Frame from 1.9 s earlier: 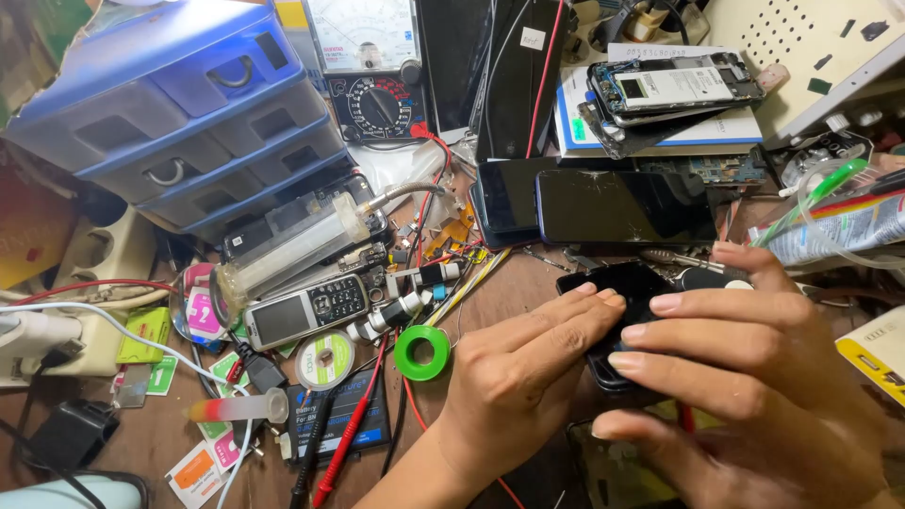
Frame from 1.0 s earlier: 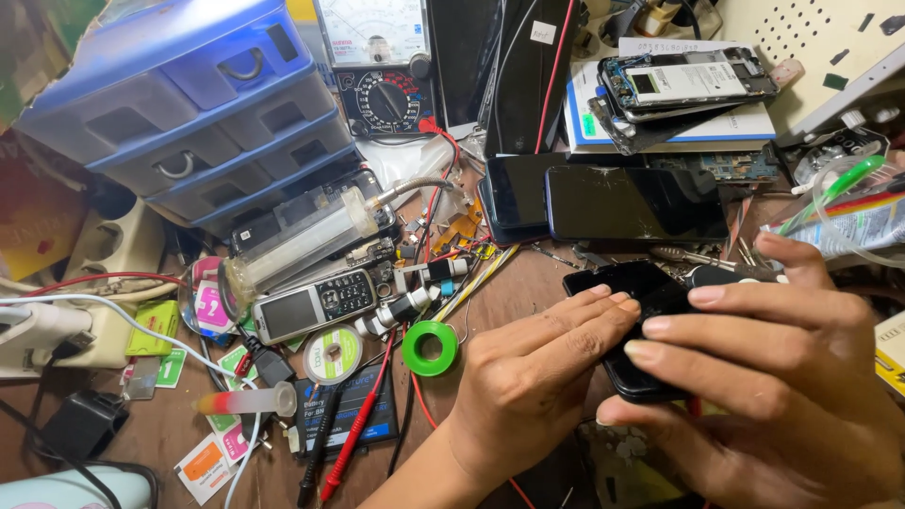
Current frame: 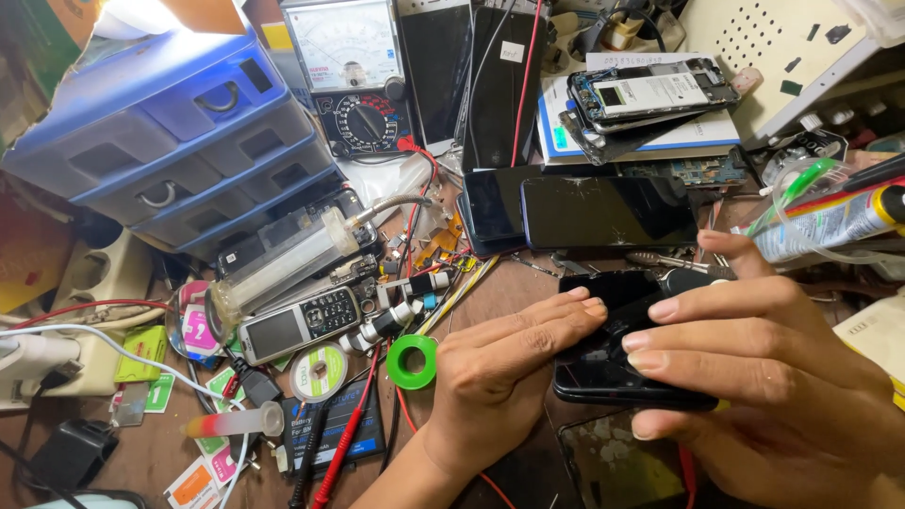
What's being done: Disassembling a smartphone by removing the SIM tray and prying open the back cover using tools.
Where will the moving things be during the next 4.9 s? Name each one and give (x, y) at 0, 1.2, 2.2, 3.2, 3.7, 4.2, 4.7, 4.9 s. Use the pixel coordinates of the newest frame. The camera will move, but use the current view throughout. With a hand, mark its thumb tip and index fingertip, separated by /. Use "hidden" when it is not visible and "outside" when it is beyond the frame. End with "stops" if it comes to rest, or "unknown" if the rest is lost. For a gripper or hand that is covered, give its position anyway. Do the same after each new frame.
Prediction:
black smartphone: (619, 339) (624, 323) (622, 337) (623, 346) (620, 345) (595, 340) (604, 299) (582, 307)
left hand: (565, 334)/(597, 320) (590, 359)/(606, 323) (563, 327)/(597, 320) (566, 342)/(598, 319) (562, 339)/(596, 315) (549, 334)/(592, 305) (585, 341)/(547, 225) (580, 320)/(573, 297)
right hand: (637, 415)/(647, 365) (580, 395)/(581, 395) (637, 424)/(650, 349) (616, 419)/(610, 377) (617, 419)/(610, 381) (648, 350)/(626, 326) (643, 296)/(628, 288) (631, 307)/(596, 290)

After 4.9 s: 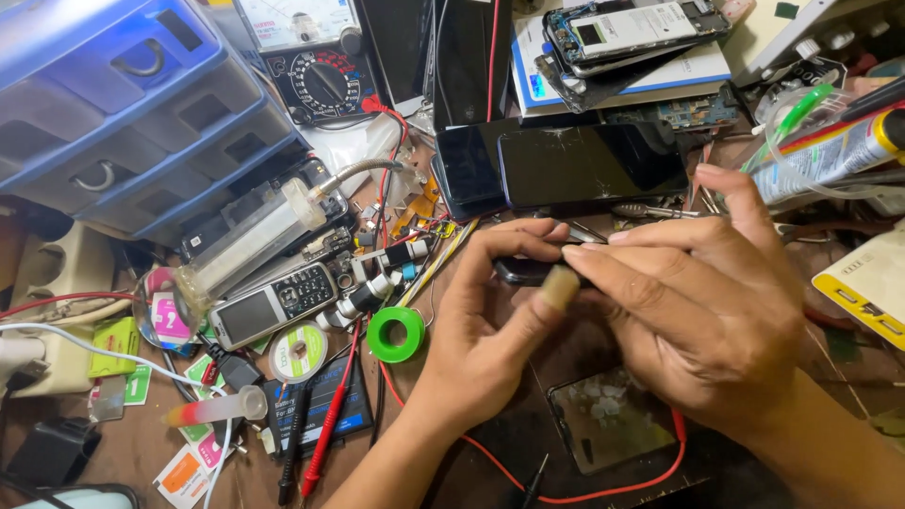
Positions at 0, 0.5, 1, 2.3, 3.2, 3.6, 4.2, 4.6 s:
black smartphone: (559, 271) (572, 251) (567, 268) (563, 263) (564, 268) (564, 267) (550, 267) (513, 259)
left hand: (557, 285)/(550, 261) (463, 248)/(488, 241) (467, 248)/(501, 242) (434, 241)/(471, 246) (440, 241)/(474, 247) (441, 240)/(475, 246) (426, 244)/(475, 203) (472, 252)/(455, 190)
right hand: (611, 267)/(573, 252) (590, 288)/(603, 237) (587, 288)/(591, 256) (614, 288)/(628, 255) (631, 286)/(629, 255) (634, 283)/(634, 259) (626, 294)/(627, 277) (563, 347)/(559, 327)

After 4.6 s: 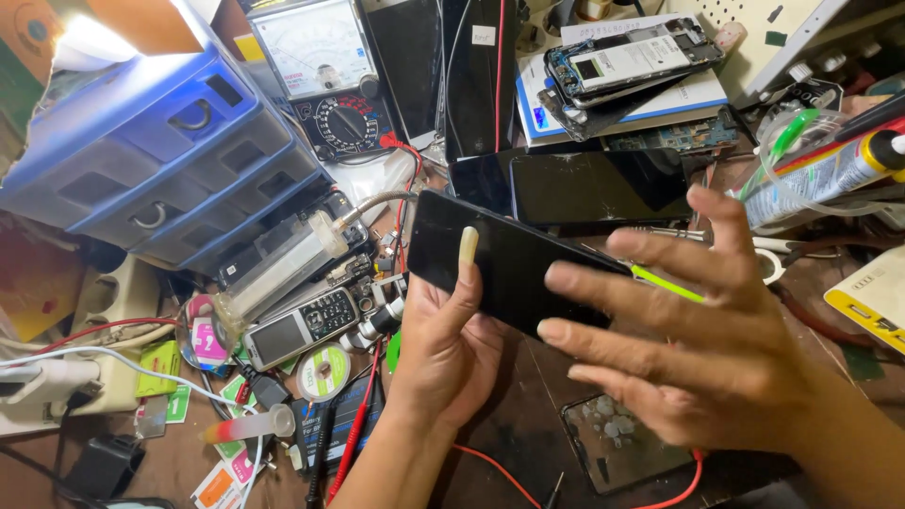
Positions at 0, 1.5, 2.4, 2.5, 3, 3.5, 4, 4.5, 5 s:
black smartphone: (512, 271) (542, 284) (542, 262) (551, 270) (549, 274) (549, 274) (548, 275) (538, 265) (575, 260)
left hand: (472, 265)/(458, 209) (473, 274)/(501, 271) (432, 260)/(460, 262) (444, 263)/(469, 263) (452, 262)/(476, 265) (452, 264)/(476, 262) (446, 262)/(471, 260) (415, 253)/(463, 257) (494, 263)/(484, 210)
right hand: (560, 353)/(551, 332) (599, 289)/(577, 273) (585, 290)/(618, 228) (585, 296)/(610, 237) (594, 284)/(603, 263) (599, 283)/(603, 266) (591, 292)/(600, 264) (602, 278)/(615, 252) (663, 285)/(663, 251)

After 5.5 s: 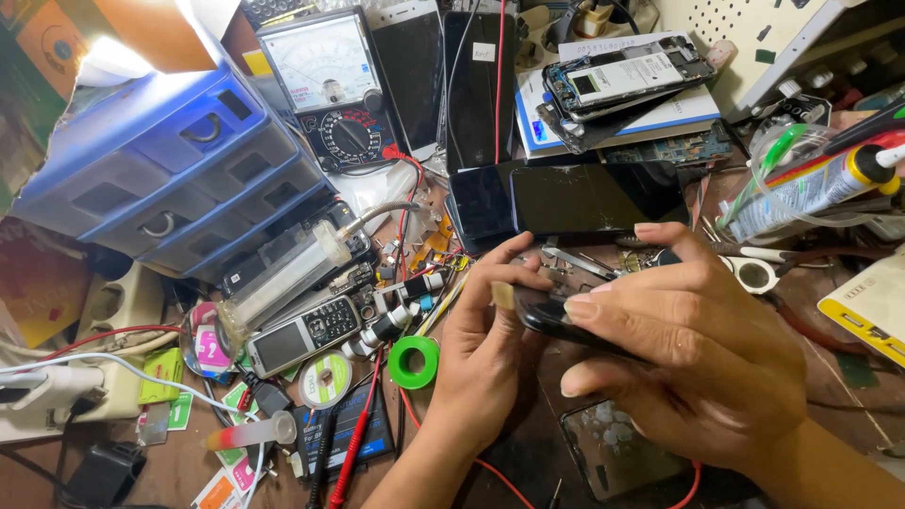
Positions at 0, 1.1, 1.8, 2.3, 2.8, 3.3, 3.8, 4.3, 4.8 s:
black smartphone: (573, 318) (540, 296) (542, 285) (553, 284) (553, 295) (557, 285) (523, 268) (513, 258) (514, 261)
left hand: (510, 295)/(542, 286) (487, 276)/(515, 277) (491, 281)/(527, 250) (497, 281)/(532, 251) (512, 284)/(527, 278) (517, 290)/(530, 261) (462, 264)/(454, 242) (479, 274)/(441, 272) (486, 275)/(444, 272)
right hand: (569, 380)/(588, 323) (592, 316)/(591, 291) (567, 301)/(559, 274) (574, 300)/(578, 263) (564, 311)/(558, 276) (583, 297)/(581, 270) (595, 264)/(603, 231) (581, 256)/(595, 218) (609, 235)/(603, 230)

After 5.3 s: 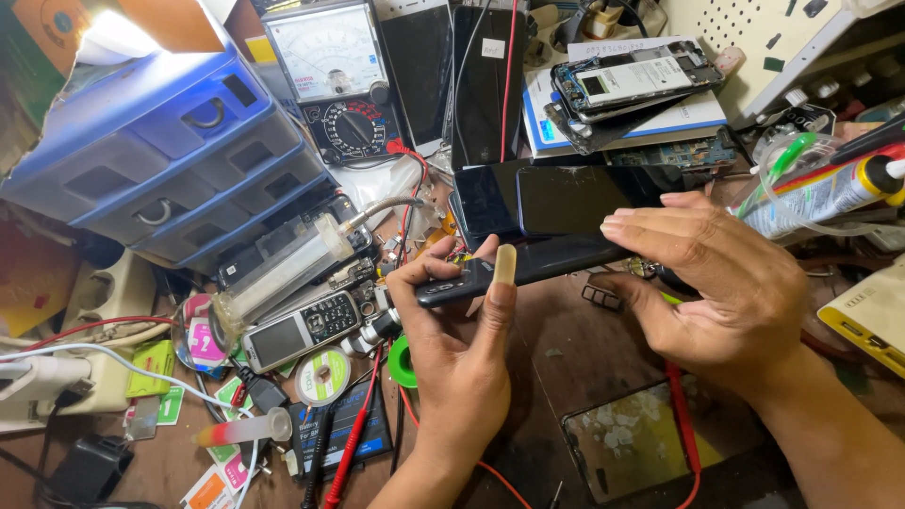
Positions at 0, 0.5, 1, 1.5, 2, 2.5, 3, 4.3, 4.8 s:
black smartphone: (529, 264) (534, 281) (534, 275) (580, 263) (558, 263) (561, 264) (562, 284) (559, 294) (562, 286)
left hand: (499, 286)/(454, 281) (540, 307)/(482, 276) (504, 282)/(478, 277) (484, 271)/(503, 251) (465, 252)/(490, 254) (452, 269)/(469, 228) (483, 285)/(508, 274) (428, 273)/(480, 243) (422, 271)/(455, 214)
right hand: (598, 259)/(607, 231) (613, 263)/(599, 269) (588, 273)/(601, 233) (627, 240)/(643, 212) (587, 347)/(590, 231) (607, 282)/(603, 262) (577, 311)/(571, 285) (604, 379)/(591, 309) (614, 307)/(596, 268)

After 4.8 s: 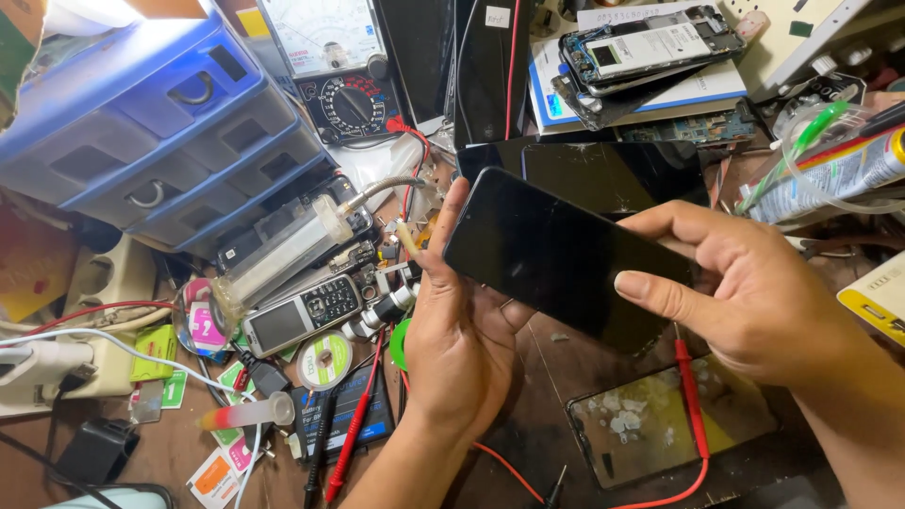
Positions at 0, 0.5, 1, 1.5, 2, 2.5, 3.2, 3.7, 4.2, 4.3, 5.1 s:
black smartphone: (568, 263) (547, 271) (540, 294) (567, 283) (587, 288) (544, 276) (540, 270) (542, 269) (546, 269) (547, 269) (501, 253)
left hand: (422, 247)/(457, 188) (547, 289)/(498, 215) (602, 328)/(494, 261) (584, 320)/(515, 262) (487, 281)/(518, 208) (526, 277)/(470, 241) (518, 274)/(445, 242) (529, 285)/(457, 248) (523, 281)/(463, 249) (528, 283)/(464, 250) (591, 339)/(483, 196)
right hand: (623, 285)/(605, 245) (601, 300)/(581, 277) (556, 392)/(571, 304) (601, 356)/(589, 304) (686, 340)/(665, 287) (613, 319)/(621, 280) (605, 308)/(616, 268) (614, 288)/(600, 282) (595, 300)/(594, 269) (597, 290)/(587, 275) (580, 357)/(532, 294)

